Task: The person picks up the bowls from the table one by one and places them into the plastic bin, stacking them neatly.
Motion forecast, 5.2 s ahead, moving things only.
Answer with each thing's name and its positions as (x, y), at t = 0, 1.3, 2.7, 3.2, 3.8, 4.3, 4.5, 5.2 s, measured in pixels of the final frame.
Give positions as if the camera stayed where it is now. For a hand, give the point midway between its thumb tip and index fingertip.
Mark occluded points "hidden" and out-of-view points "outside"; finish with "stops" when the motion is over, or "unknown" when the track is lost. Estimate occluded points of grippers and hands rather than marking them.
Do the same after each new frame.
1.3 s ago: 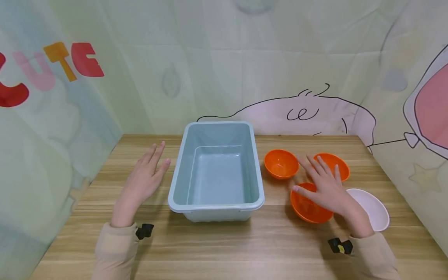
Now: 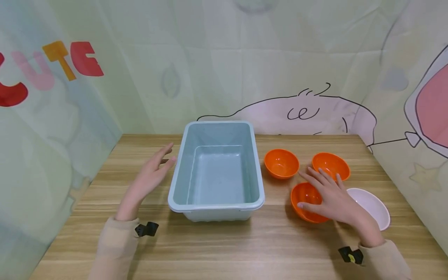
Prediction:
right hand: (288, 187) (289, 194) (289, 199) stops

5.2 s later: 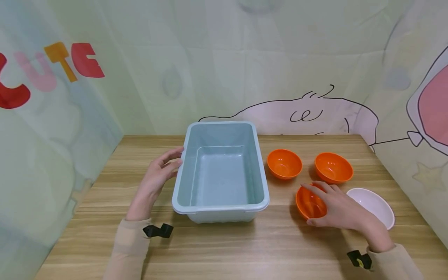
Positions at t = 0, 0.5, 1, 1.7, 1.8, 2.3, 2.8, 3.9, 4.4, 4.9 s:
orange plastic bowl: (316, 203) (317, 202) (316, 200) (315, 198) (315, 198) (314, 196) (311, 192) (306, 181) (302, 176) (296, 172)
right hand: (294, 202) (294, 201) (294, 198) (293, 197) (293, 197) (291, 195) (289, 190) (284, 179) (281, 175) (276, 171)

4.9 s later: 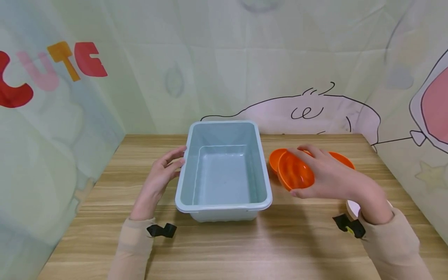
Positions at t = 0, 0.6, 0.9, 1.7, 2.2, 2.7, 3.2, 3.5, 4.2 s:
orange plastic bowl: (299, 171) (290, 166) (287, 164) (276, 155) (270, 150) (261, 144) (252, 141) (245, 140) (231, 140)
right hand: (279, 170) (271, 165) (268, 163) (256, 154) (251, 149) (244, 143) (235, 139) (227, 138) (212, 139)

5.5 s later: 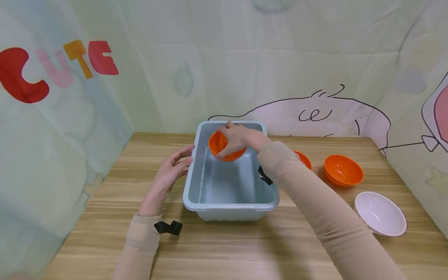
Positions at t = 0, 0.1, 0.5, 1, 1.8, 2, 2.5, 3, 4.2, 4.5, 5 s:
orange plastic bowl: (227, 145) (228, 146) (228, 147) (230, 149) (228, 154) (228, 155) (227, 158) (228, 161) stops
right hand: (208, 143) (208, 144) (209, 146) (210, 147) (209, 152) (209, 154) (208, 156) stops

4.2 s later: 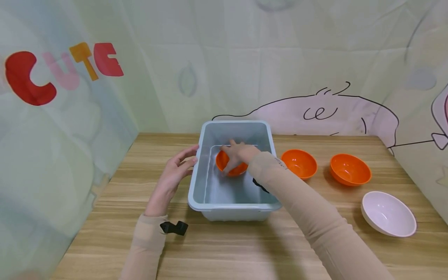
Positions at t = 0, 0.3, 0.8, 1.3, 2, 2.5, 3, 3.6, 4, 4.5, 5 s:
right hand: (214, 160) (213, 160) (213, 159) (212, 156) (210, 155) (210, 155) (212, 153) (215, 149) (217, 149) (222, 147) (228, 147)

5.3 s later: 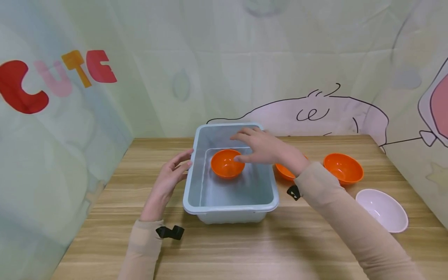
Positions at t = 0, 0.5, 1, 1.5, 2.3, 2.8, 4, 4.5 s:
right hand: (225, 149) (231, 145) (236, 143) (244, 142) (254, 142) (261, 142) (267, 157) (268, 159)

